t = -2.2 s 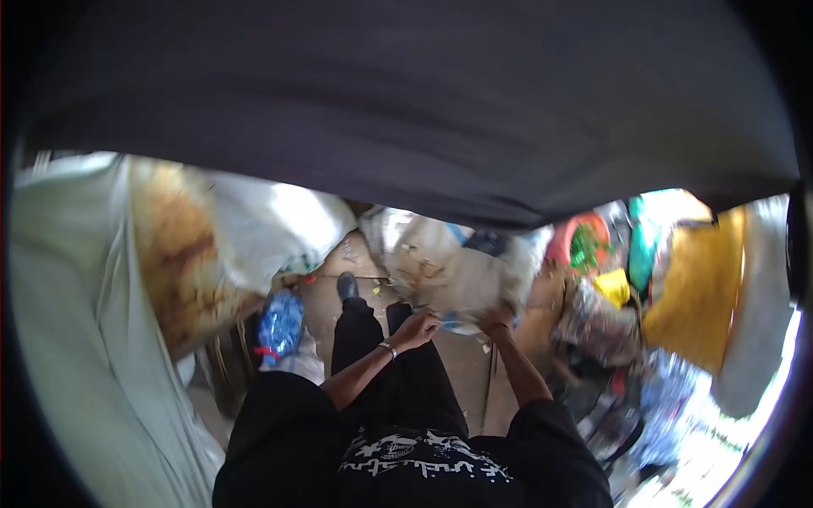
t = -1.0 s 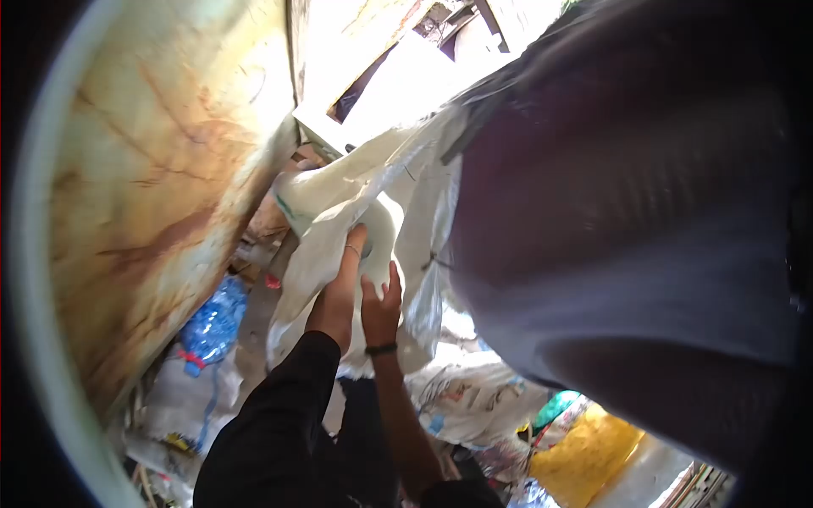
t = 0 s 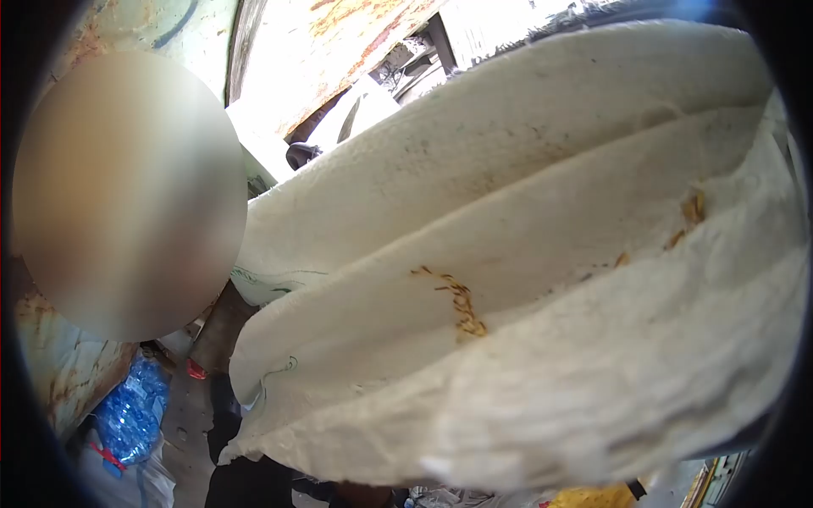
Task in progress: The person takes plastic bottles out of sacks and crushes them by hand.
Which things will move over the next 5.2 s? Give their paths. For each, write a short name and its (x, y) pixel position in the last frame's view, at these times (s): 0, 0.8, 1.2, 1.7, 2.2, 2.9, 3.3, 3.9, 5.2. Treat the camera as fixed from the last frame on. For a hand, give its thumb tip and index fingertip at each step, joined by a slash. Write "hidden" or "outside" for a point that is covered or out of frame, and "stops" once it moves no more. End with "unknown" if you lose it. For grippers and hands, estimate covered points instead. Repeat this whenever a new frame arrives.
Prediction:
white sack with green mark: (495, 286) (296, 305) outside stops
left hand: (342, 428)/(324, 417) (313, 437)/(292, 420) outside unknown
right hand: (322, 412)/(339, 368) outside unknown

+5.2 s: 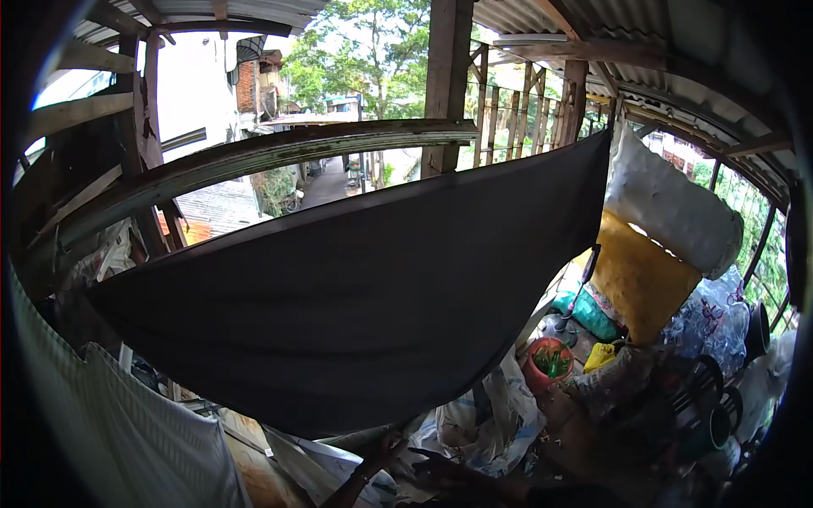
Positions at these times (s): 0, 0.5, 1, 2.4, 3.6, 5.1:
small clear plastic bottle: (404, 460) (458, 447) (486, 427) (443, 468) (421, 477) (494, 460)
left hand: (405, 450)/(402, 440) (458, 448)/(465, 422) (491, 412)/(482, 415) (436, 455)/(431, 458) (419, 463)/(419, 458) (501, 428)/(497, 426)
right hand: (415, 467)/(407, 469) (468, 449)/(458, 456) (491, 445)/(488, 443) (452, 467)/(461, 470) (436, 489)/(430, 488) (500, 468)/(492, 471)

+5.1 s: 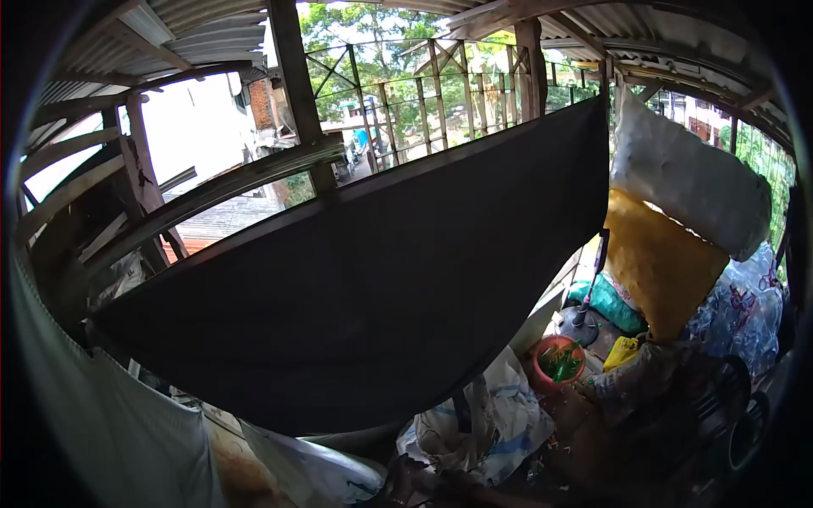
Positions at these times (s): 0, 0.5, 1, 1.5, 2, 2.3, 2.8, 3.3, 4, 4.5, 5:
large woven sack with blue stripes: (480, 425) (480, 425) (480, 425) (480, 425) (480, 425) (480, 425) (475, 442) (501, 450) (486, 452) (469, 411) (480, 430)
small clear plastic bottle: (419, 480) (378, 497) outside (364, 497) (371, 491) (389, 473) hidden hidden hidden hidden hidden
left hand: (425, 450)/(423, 446) (377, 482)/(375, 483) (397, 499)/(390, 506) (362, 488)/(366, 494) (369, 489)/(374, 495) (408, 472)/(407, 479) (445, 452)/(431, 468) (446, 463)/(449, 466) (448, 501)/(439, 491) (403, 425)/(395, 419) (439, 458)/(422, 449)
right hand: (430, 489)/(424, 490) outside/(388, 505) outside (444, 447)/(458, 447) (490, 504)/(500, 504) (495, 463)/(512, 457) (501, 439)/(503, 439) (556, 427)/(558, 429) (558, 446)/(562, 448) (555, 379)/(550, 380) (535, 410)/(535, 400)

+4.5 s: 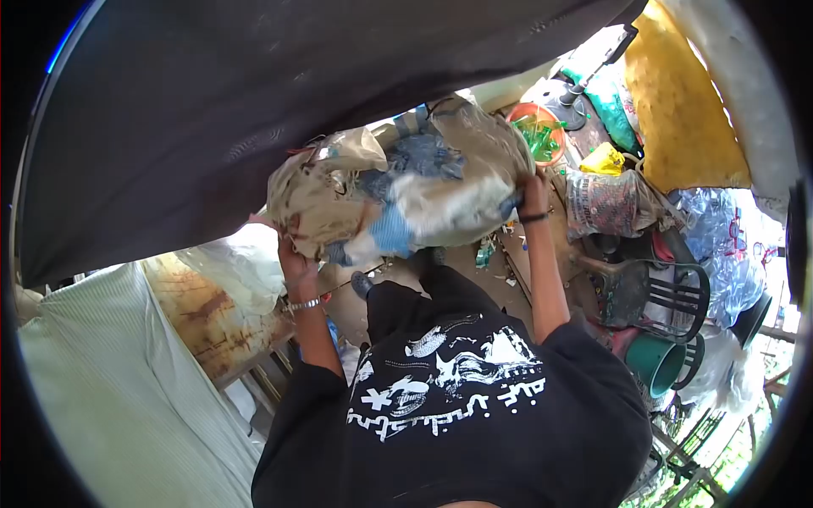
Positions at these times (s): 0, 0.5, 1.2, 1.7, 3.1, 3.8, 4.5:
large woven sack with blue stripes: (404, 184) (418, 213) (433, 233) (423, 232) (432, 182) stops
large clear plastic bottle: hidden hidden hidden (438, 208) (307, 230) (282, 219) (392, 172)
left hand: (292, 225)/(288, 212) (356, 255)/(335, 242) (442, 233)/(442, 229) (425, 224)/(426, 227) (304, 250)/(305, 231) (281, 240)/(288, 231) (376, 189)/(377, 182)
right hand: (524, 175)/(517, 172) (487, 211)/(490, 197) (427, 188)/(432, 184) (432, 223)/(434, 220) (314, 257)/(330, 266) (291, 239)/(302, 222) (402, 203)/(396, 185)

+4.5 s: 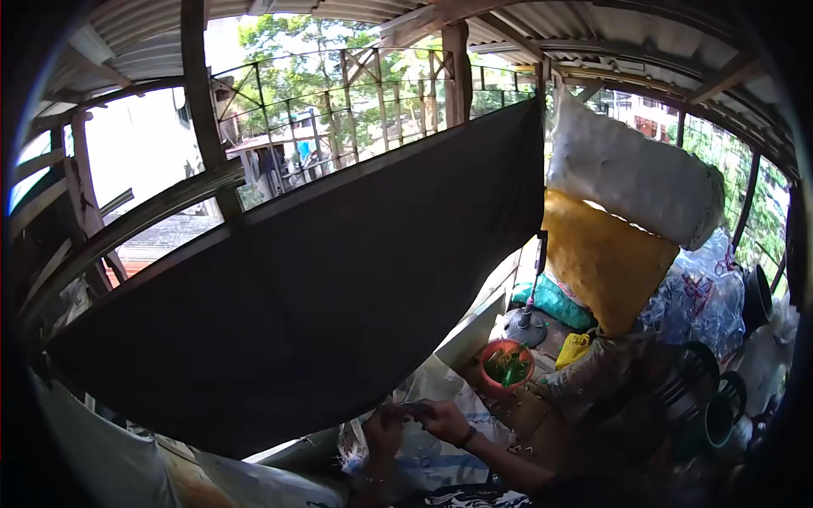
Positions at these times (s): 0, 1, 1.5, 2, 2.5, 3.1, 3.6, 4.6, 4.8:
large clear plastic bottle: (406, 400) (397, 416) (332, 450) (329, 446) (355, 451) (390, 432) (427, 429) (446, 430) (430, 440)
left hand: (398, 412)/(398, 409) (404, 426)/(398, 417) (338, 484)/(343, 478) (321, 487)/(329, 484) (361, 491)/(359, 480) (401, 462)/(386, 453) (424, 453)/(428, 445) (456, 453)/(448, 449) (428, 450)/(424, 444)
right hand: (416, 413)/(411, 406) (416, 427)/(415, 427) (362, 478)/(359, 475) (346, 478)/(350, 479) (365, 492)/(384, 477) (413, 463)/(415, 457) (455, 447)/(449, 446) (463, 440)/(468, 427) (444, 453)/(443, 437)

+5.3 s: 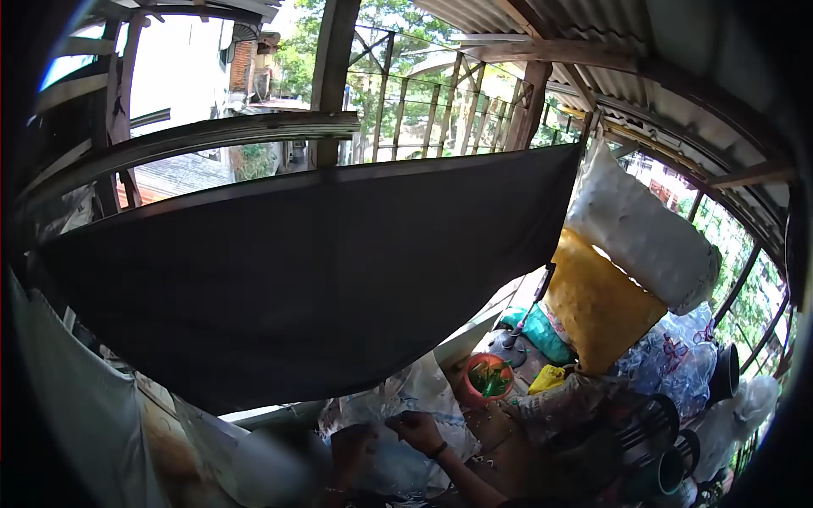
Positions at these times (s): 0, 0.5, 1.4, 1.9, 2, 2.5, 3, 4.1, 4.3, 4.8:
large clear plastic bottle: (387, 442) (338, 454) (318, 434) (361, 422) (367, 415) (380, 435) (400, 448) (365, 448) (345, 447) (279, 478)
left hand: (378, 438)/(375, 427) (325, 430)/(326, 426) (269, 420)/(282, 365) (350, 399)/(316, 385) (362, 387)/(329, 384) (372, 418)/(357, 408) (377, 461)/(391, 427) (373, 464)/(385, 455) (359, 461)/(365, 455) (278, 499)/(280, 493)
right hand: (390, 424)/(392, 425) (326, 414)/(323, 408) (372, 445)/(331, 466) (412, 459)/(380, 442) (398, 460)/(384, 434) (408, 460)/(406, 441) (435, 463)/(430, 469) (396, 420)/(402, 393) (394, 446)/(400, 428) (307, 494)/(308, 488)

